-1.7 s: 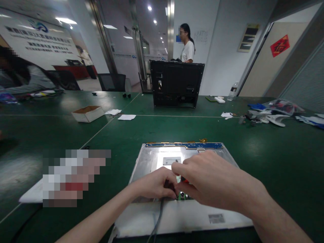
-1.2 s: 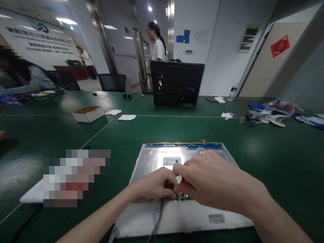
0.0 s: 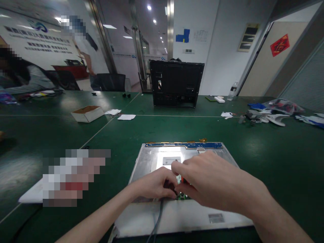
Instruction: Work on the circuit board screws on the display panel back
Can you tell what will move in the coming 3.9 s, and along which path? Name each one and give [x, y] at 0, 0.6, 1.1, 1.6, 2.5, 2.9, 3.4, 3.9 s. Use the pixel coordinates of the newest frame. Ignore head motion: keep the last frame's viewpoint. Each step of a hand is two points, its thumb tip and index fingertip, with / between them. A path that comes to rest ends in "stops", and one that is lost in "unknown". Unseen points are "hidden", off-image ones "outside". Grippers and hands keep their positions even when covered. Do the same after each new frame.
right hand: [181, 184]/[181, 182] [182, 183]/[181, 183] [182, 185]/[181, 186] [184, 185]/[182, 185] [186, 188]/[183, 185] [185, 187]/[183, 184] stops

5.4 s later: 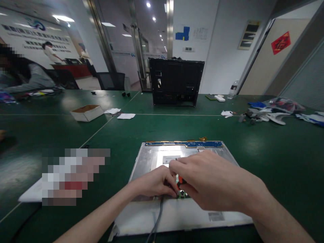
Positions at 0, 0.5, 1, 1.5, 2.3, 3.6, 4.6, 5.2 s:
orange and black screwdriver: [181, 180] [181, 181] [182, 180] [183, 180] [182, 182] [205, 142] [214, 147] [219, 142]
left hand: [177, 199]/[180, 196] [176, 199]/[179, 197] [177, 198]/[179, 196] [177, 200]/[180, 197] [177, 197]/[181, 196] [173, 164]/[173, 169] [179, 158]/[175, 160] [205, 167]/[208, 170]
right hand: [184, 185]/[182, 184] [185, 186]/[182, 183] [184, 183]/[182, 181] [185, 184]/[182, 182] [183, 187]/[180, 184] [196, 147]/[197, 142] [216, 144]/[217, 148] [221, 140]/[222, 144]

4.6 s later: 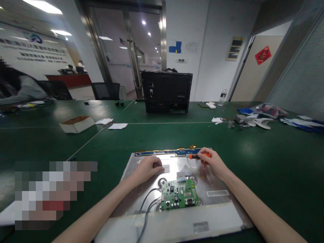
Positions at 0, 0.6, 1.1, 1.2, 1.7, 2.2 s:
orange and black screwdriver: [196, 156] [201, 151] [199, 153] [201, 151] [200, 145] [207, 146]
left hand: [164, 168]/[161, 171] [189, 177]/[192, 180] [190, 178]/[195, 181] [190, 179]/[195, 181] [191, 177]/[195, 179] [192, 179]/[193, 179]
right hand: [197, 154]/[199, 157] [201, 149]/[204, 153] [200, 150]/[202, 153] [201, 149]/[203, 151] [204, 147]/[206, 148] [211, 142]/[210, 144]

